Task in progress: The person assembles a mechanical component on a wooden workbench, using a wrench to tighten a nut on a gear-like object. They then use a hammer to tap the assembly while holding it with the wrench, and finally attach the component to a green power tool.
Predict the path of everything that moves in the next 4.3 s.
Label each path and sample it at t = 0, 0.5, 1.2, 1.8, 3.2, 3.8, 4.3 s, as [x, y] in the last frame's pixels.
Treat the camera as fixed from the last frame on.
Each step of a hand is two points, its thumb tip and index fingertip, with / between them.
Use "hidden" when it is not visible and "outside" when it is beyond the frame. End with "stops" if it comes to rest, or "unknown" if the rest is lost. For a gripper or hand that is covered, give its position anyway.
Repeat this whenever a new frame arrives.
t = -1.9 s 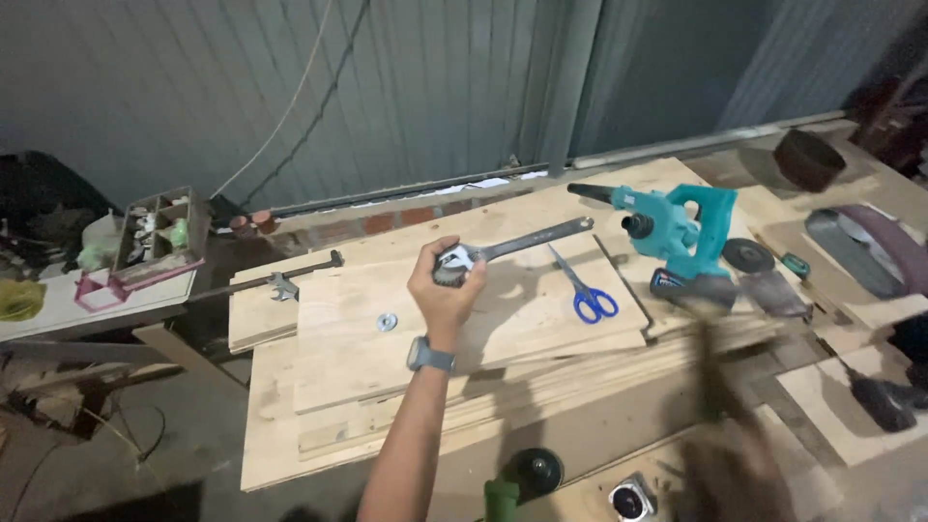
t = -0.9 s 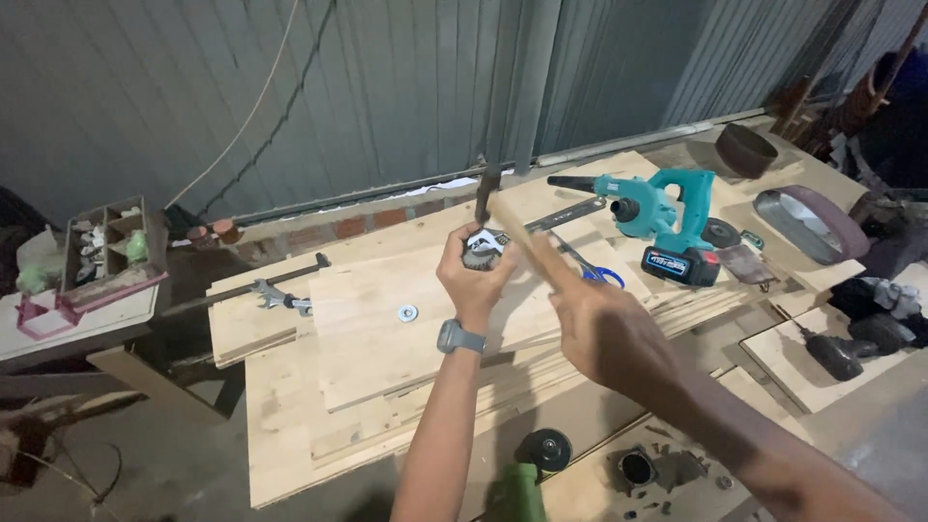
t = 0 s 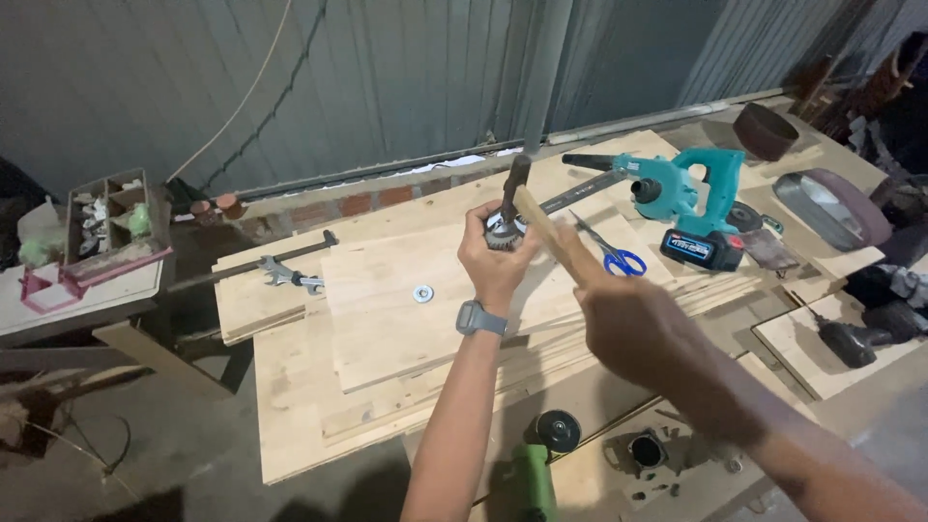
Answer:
large adjustable wrench: [557, 202] [545, 202] [543, 203] [559, 191] [562, 209] [535, 200] [551, 195]
wooden-handled hammer: [558, 244] [587, 227] [578, 225] [567, 234] [552, 218] [565, 210] [559, 238]
metal motor rotor with gear-like fan: [502, 242] [498, 240] [497, 239] [498, 238] [478, 237] [476, 231] [477, 221]
left hand: [532, 225]/[499, 207] [530, 222]/[495, 206] [528, 223]/[495, 208] [526, 222]/[494, 208] [513, 219]/[484, 204] [507, 214]/[480, 202] [506, 208]/[485, 197]
right hand: [590, 278]/[586, 203] [597, 293]/[595, 323] [599, 330]/[577, 295] [596, 322]/[578, 253] [571, 268]/[544, 211] [585, 289]/[576, 198] [591, 301]/[572, 215]

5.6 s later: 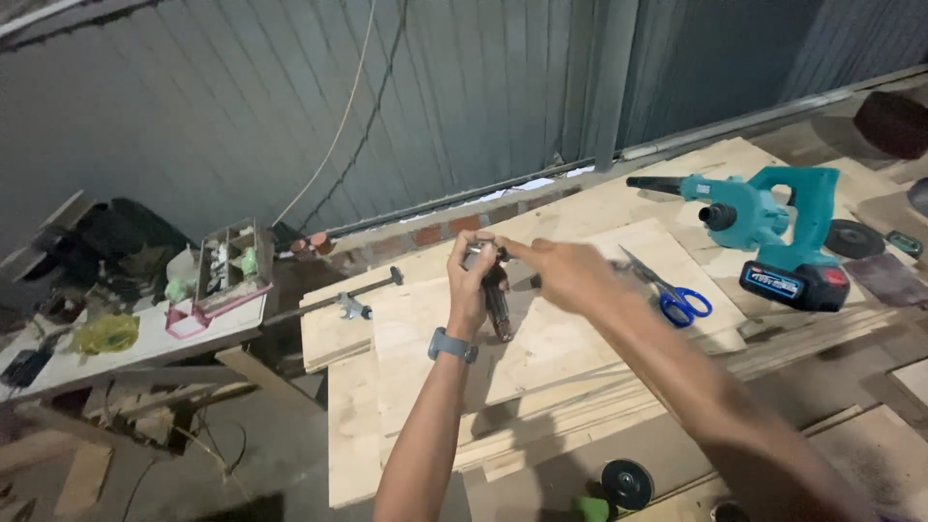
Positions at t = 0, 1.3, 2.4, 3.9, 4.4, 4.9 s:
large adjustable wrench: [531, 281] [565, 319] [556, 339] stops
wooden-handled hammer: [525, 258] [591, 325] [618, 340] stops
metal motor rotor with gear-like fan: [496, 299] [484, 314] [513, 496] [600, 508] [594, 499] outside
left hand: [490, 245]/[492, 238] [450, 273]/[463, 257] [486, 413]/[507, 413] [538, 457]/[537, 431] [538, 464]/[537, 443] [532, 491]/[531, 478]
right hand: [552, 275]/[504, 249] [575, 342]/[564, 298] [521, 465]/[484, 503] [586, 462]/outside [582, 468]/outside [580, 509]/outside

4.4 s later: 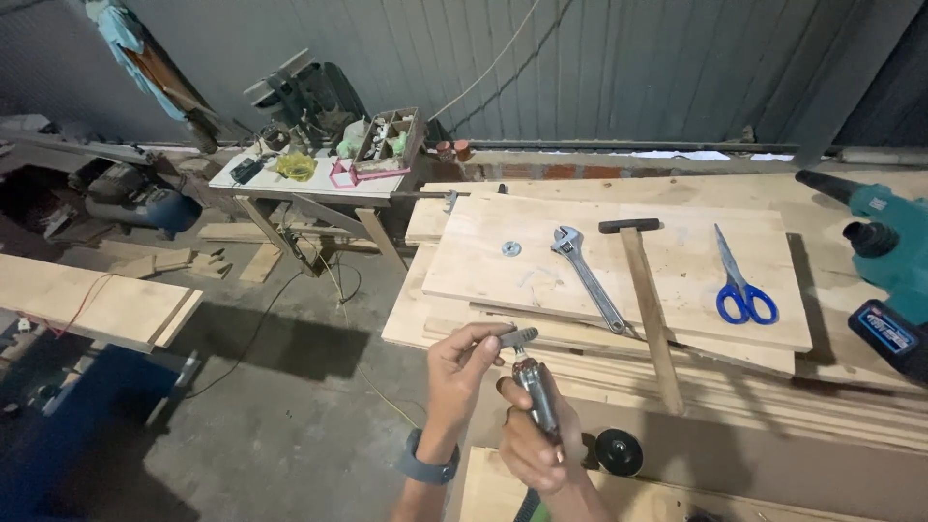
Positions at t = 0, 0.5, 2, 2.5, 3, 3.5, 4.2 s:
metal motor rotor with gear-like fan: [534, 390] [518, 424] [513, 404] [481, 426] [485, 436] [485, 439] [515, 241]
left hand: [497, 337]/[508, 328] [482, 351]/[489, 347] [483, 331]/[478, 345] [498, 349]/[494, 376] [496, 382]/[498, 403] [504, 386]/[517, 398] [491, 226]/[501, 198]
right hand: [544, 374]/[528, 409] [525, 396]/[507, 443] [516, 405]/[513, 424] [458, 434]/[475, 460] [461, 472]/[475, 482] [460, 471]/[468, 474] [486, 235]/[503, 227]

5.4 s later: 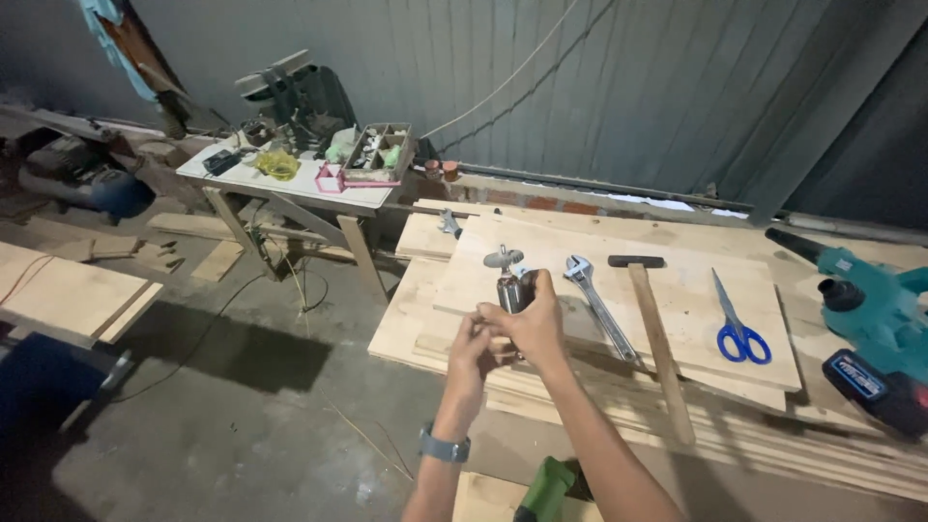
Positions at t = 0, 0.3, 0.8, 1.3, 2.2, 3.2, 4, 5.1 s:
large adjustable wrench: [599, 307] [599, 307] [599, 307] [599, 307] [608, 260] [566, 247] [538, 277] [485, 239]
wooden-handled hammer: [655, 338] [655, 338] [655, 338] [655, 338] [655, 338] [655, 338] [655, 338] [684, 277]
metal motor rotor with gear-like fan: [512, 293] [494, 309] [497, 298] [497, 260] [515, 264] stops
left hand: [491, 327]/[497, 308] [505, 341]/[483, 309] [509, 325]/[493, 315] [508, 274]/[497, 254] [518, 271]/[519, 248] [521, 276]/[519, 248] [528, 253]/[540, 268] [489, 236]/[481, 260]
right hand: [480, 313]/[515, 292] [477, 305]/[474, 301] [477, 317]/[504, 298] [603, 312]/[612, 288] [609, 280]/[595, 263] [582, 258]/[562, 244] [534, 278]/[530, 265] [675, 288]/[659, 281]

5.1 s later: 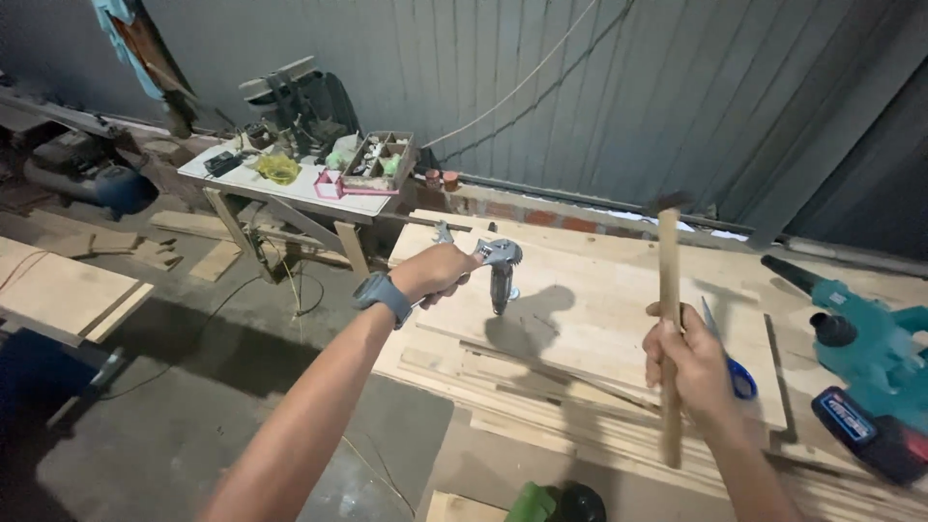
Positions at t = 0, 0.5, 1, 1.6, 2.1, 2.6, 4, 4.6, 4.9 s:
wooden-handled hammer: [670, 312] [594, 283] [574, 305] [550, 265] [568, 256] [543, 269] [561, 223] [536, 262] [566, 212]
left hand: [475, 256]/[465, 281] [475, 247]/[461, 275] [475, 253]/[464, 285] [470, 262]/[466, 283] [463, 255]/[460, 277] [456, 258]/[455, 279] [470, 268]/[461, 288] [461, 268]/[470, 281] [461, 270]/[469, 281]
right hand: [662, 322]/[646, 312] [619, 309]/[599, 248] [610, 320]/[579, 266] [580, 301]/[551, 246] [598, 293]/[574, 234] [583, 274]/[570, 205] [610, 278]/[601, 202] [586, 282]/[582, 203] [601, 274]/[594, 191]

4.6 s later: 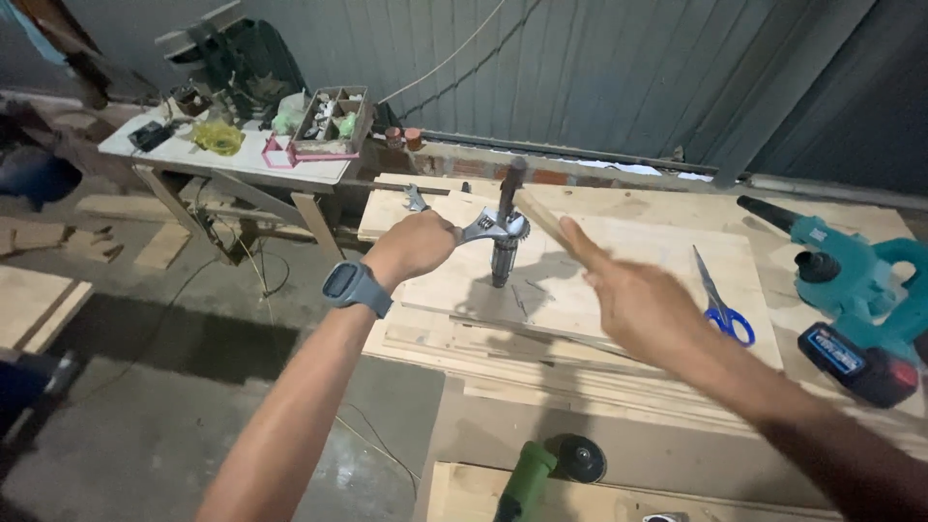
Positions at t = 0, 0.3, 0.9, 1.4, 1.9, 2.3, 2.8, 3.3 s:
wooden-handled hammer: [577, 252] [624, 182] [595, 214] [581, 258] [593, 207] [576, 250] [578, 250] [591, 252]
left hand: [443, 242]/[452, 254] [443, 243]/[452, 254] [441, 245]/[449, 253] [445, 244]/[454, 248] [443, 237]/[446, 247] [445, 235]/[449, 241] [443, 237]/[447, 240] [460, 231]/[462, 237]
right hand: [597, 254]/[586, 162] [615, 244]/[603, 148] [641, 232]/[638, 145] [614, 262]/[582, 188] [615, 279]/[566, 219] [608, 282]/[560, 222] [606, 256]/[570, 188] [618, 266]/[575, 215]

